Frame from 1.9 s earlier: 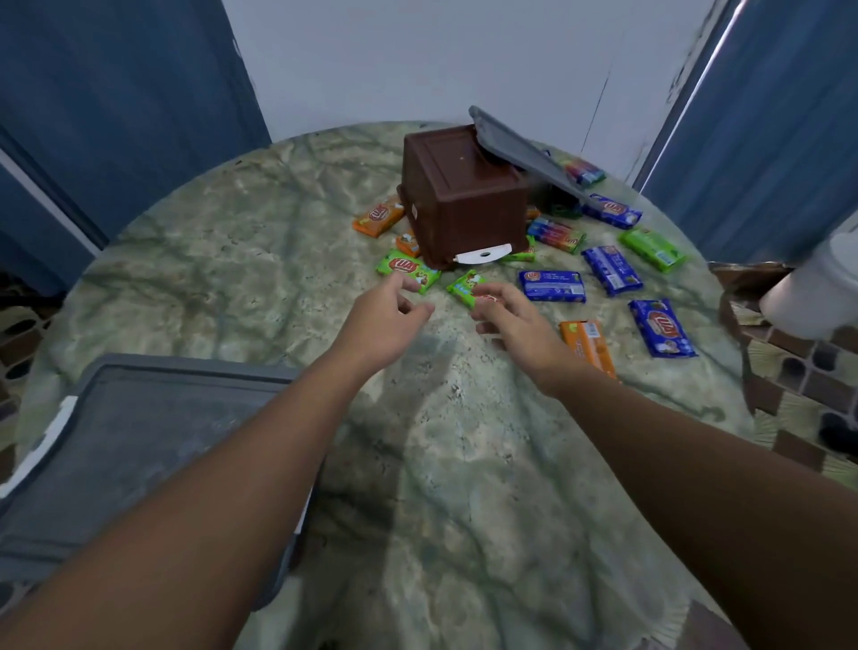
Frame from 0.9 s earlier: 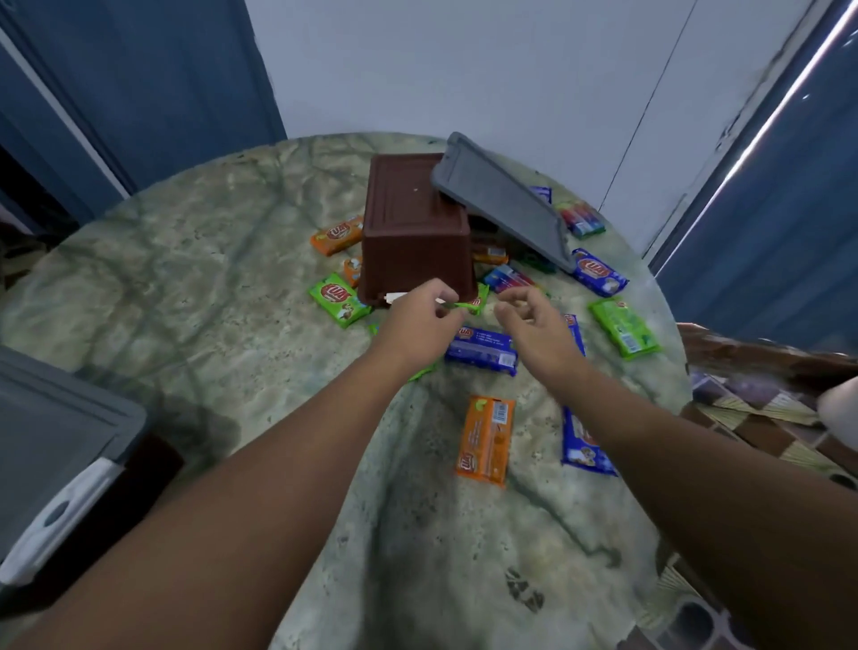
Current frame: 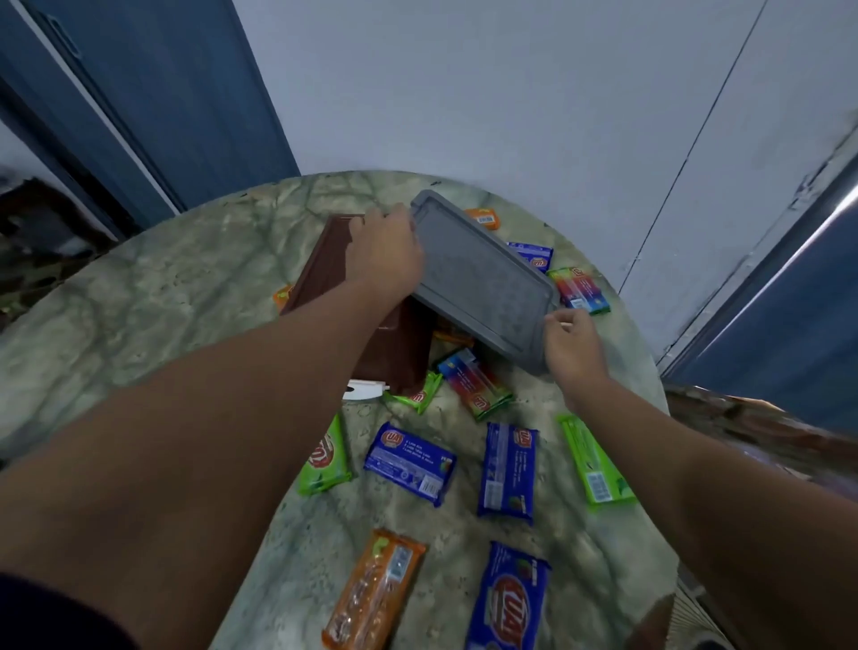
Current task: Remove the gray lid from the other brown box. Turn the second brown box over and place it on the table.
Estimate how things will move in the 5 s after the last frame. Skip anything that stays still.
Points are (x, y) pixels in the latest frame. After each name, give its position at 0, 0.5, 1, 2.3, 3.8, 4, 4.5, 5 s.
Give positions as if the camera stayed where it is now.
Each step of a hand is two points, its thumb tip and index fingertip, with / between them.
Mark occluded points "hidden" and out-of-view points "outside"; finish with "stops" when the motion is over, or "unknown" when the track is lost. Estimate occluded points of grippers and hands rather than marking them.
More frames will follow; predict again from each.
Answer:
gray plastic lid: (476, 281) (473, 284) (454, 276) (247, 567) outside stops
left hand: (409, 233)/(407, 228) (408, 228)/(400, 221) (376, 203)/(385, 230) (82, 553)/(97, 563) (80, 644)/(56, 625) (117, 596)/(103, 611) (266, 487)/(263, 503) (329, 410)/(333, 414)
right hand: (552, 314)/(548, 320) (552, 303)/(556, 310) (548, 292)/(554, 303) (372, 524)/(373, 536) outside (220, 608)/(240, 598) (349, 461)/(356, 462) (406, 371)/(407, 374)

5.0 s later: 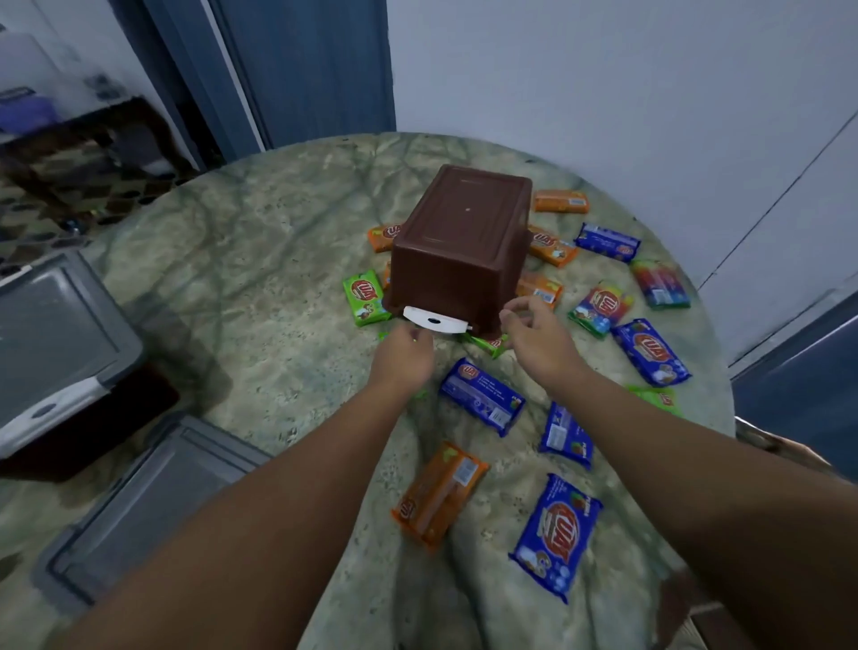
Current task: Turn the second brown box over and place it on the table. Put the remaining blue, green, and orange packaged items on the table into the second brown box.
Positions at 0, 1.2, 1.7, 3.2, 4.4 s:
brown plastic box: (460, 251) (479, 237) (490, 205) (230, 501) (216, 514)
left hand: (424, 331)/(422, 338) (414, 242)/(395, 309) (386, 214)/(443, 231) (107, 495)/(86, 481) (508, 438)/(499, 422)
right hand: (503, 310)/(501, 313) (540, 163)/(502, 195) (553, 186)/(531, 195) (379, 398)/(370, 409) (534, 447)/(538, 435)

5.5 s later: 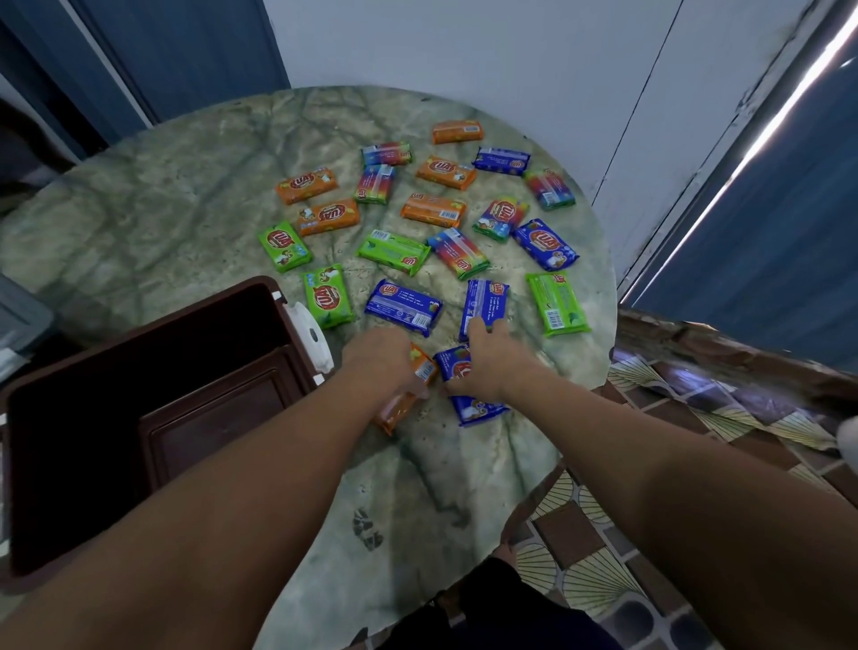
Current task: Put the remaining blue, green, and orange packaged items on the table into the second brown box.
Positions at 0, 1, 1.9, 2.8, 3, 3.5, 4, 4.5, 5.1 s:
brown plastic box: (161, 422) (161, 422) (161, 422) (161, 422) (161, 422) (186, 409) (266, 397) (373, 391) (434, 411)
orange soap packet: (405, 389) (304, 317) (172, 407) (201, 398) (195, 398) (376, 423) stops
blue soap packet: (469, 386) (362, 273) (233, 383) (244, 383) (233, 383) (444, 376) stops
left hand: (431, 390)/(397, 351) (327, 241)/(289, 223) (186, 440)/(164, 400) (193, 416)/(195, 401) (180, 411)/(175, 395) (84, 409)/(30, 413) (131, 398)/(107, 403) (243, 389)/(216, 374) (289, 402)/(295, 392)
right hand: (447, 391)/(475, 331) (313, 295)/(373, 267) (235, 424)/(221, 351) (255, 392)/(233, 354) (222, 381)/(226, 347) (298, 330)/(310, 300) (354, 319)/(354, 291) (404, 295)/(402, 255) (439, 309)/(437, 309)

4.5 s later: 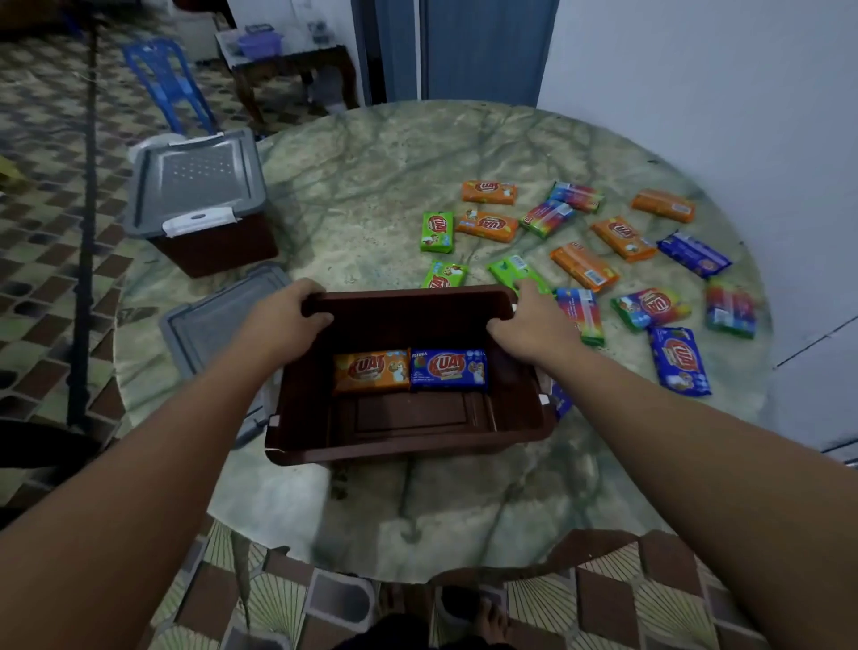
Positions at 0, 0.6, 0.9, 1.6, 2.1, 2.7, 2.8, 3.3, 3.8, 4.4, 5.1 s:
brown plastic box: (409, 378) (444, 429) stops
green soap packet: (444, 276) (444, 276) (444, 276) (447, 280) (447, 283) (433, 273) (433, 270) (424, 267) (432, 252) (433, 370) (426, 453)
blue soap packet: (482, 323) (482, 323) (482, 323) (482, 323) (494, 321) (491, 326) (489, 326) (488, 253) (495, 247) (486, 338) (467, 448)
left hand: (328, 315)/(320, 294) (349, 345)/(359, 341) (403, 299)/(403, 284) (446, 293)/(430, 290) (449, 302)/(425, 275) (434, 282)/(430, 274) (431, 290)/(435, 282) (441, 247)/(422, 246) (445, 266)/(423, 244) (434, 413)/(419, 355) (422, 479)/(423, 410)
right hand: (491, 320)/(514, 287) (512, 350)/(511, 349) (487, 293)/(493, 310) (485, 310)/(498, 300) (480, 312)/(500, 301) (473, 338)/(494, 305) (474, 341)/(493, 313) (456, 267)/(497, 234) (457, 269)/(507, 227) (467, 369)/(497, 304) (476, 485)/(457, 406)

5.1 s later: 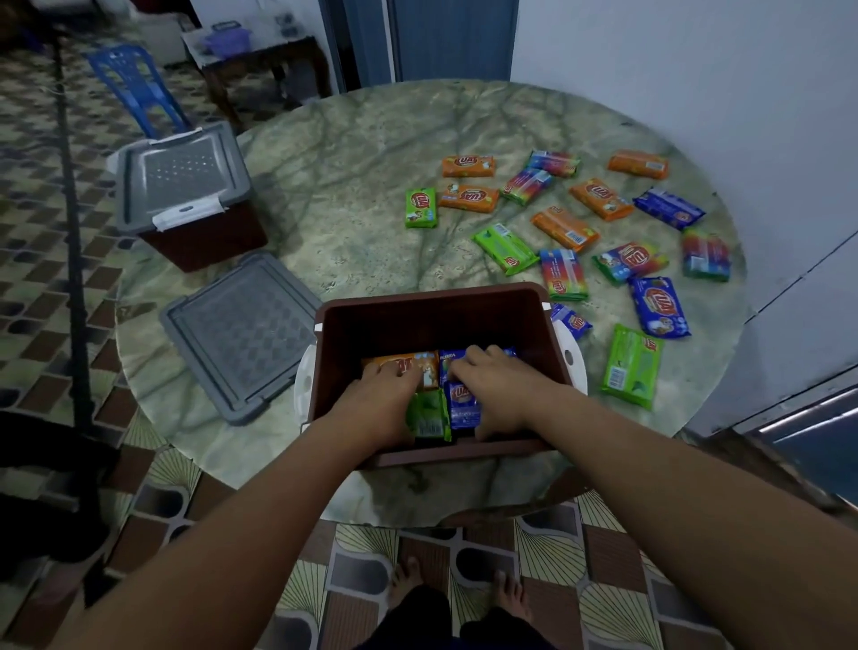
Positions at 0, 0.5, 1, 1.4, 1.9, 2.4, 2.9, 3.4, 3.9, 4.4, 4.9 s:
brown plastic box: (440, 375) (440, 375) (447, 381) (441, 368) (437, 313) (436, 304) stops
green soap packet: (426, 414) (425, 415) (411, 341) stops
blue soap packet: (465, 406) (463, 409) (477, 345) stops
blue soap packet: (571, 322) (571, 322) (571, 322) (571, 322) (571, 322) (571, 322) (571, 322) (571, 322) (592, 318) (611, 315) (633, 185)
green soap packet: (631, 365) (631, 365) (631, 365) (631, 365) (631, 365) (631, 365) (631, 365) (631, 365) (639, 360) (642, 354) (648, 267)
left hand: (424, 434)/(420, 372) (423, 429)/(434, 387) (368, 345)/(332, 310) (335, 329)/(316, 304) (344, 282)/(340, 259) (357, 272)/(343, 249) (516, 218)/(500, 214) (615, 298)/(608, 287) (580, 334)/(572, 311) (599, 337)/(588, 309) (640, 211)/(620, 187)
right hand: (475, 436)/(452, 366) (474, 437)/(458, 390) (510, 316)/(536, 284) (534, 317)/(536, 293) (531, 282)/(534, 258) (531, 274)/(538, 247) (579, 232)/(573, 254) (613, 321)/(631, 306) (598, 356)/(664, 323) (600, 354)/(662, 323) (606, 250)/(645, 256)

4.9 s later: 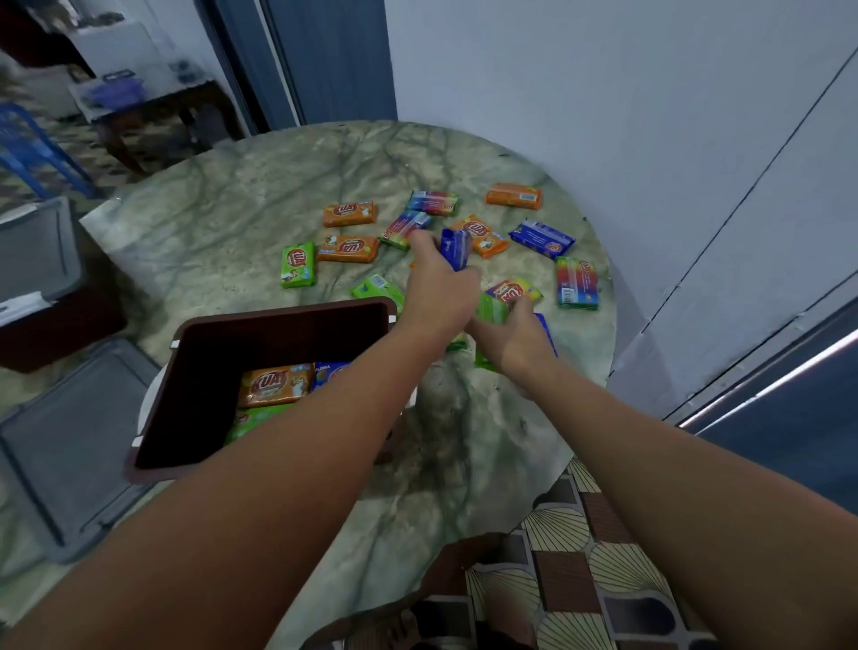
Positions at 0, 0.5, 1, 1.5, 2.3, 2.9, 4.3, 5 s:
brown plastic box: (268, 389) (268, 389) (268, 389) (268, 389) (268, 389) (282, 391) (278, 357) (278, 357)
blue soap packet: (454, 248) (277, 273) (262, 355) (294, 383) (293, 378) (273, 363) stops
green soap packet: (489, 326) (354, 313) (304, 364) (321, 376) (323, 375) (344, 353) stops
left hand: (471, 270)/(448, 247) (305, 272)/(295, 275) (284, 376)/(254, 345) (278, 401)/(294, 355) (285, 393)/(292, 364) (251, 346)/(213, 319) (458, 259)/(449, 260) (450, 321)/(435, 304)
right hand: (453, 308)/(505, 302) (326, 314)/(370, 279) (312, 406)/(315, 335) (349, 389)/(323, 345) (341, 381)/(326, 355) (380, 337)/(369, 303) (474, 293)/(485, 282) (511, 321)/(530, 303)

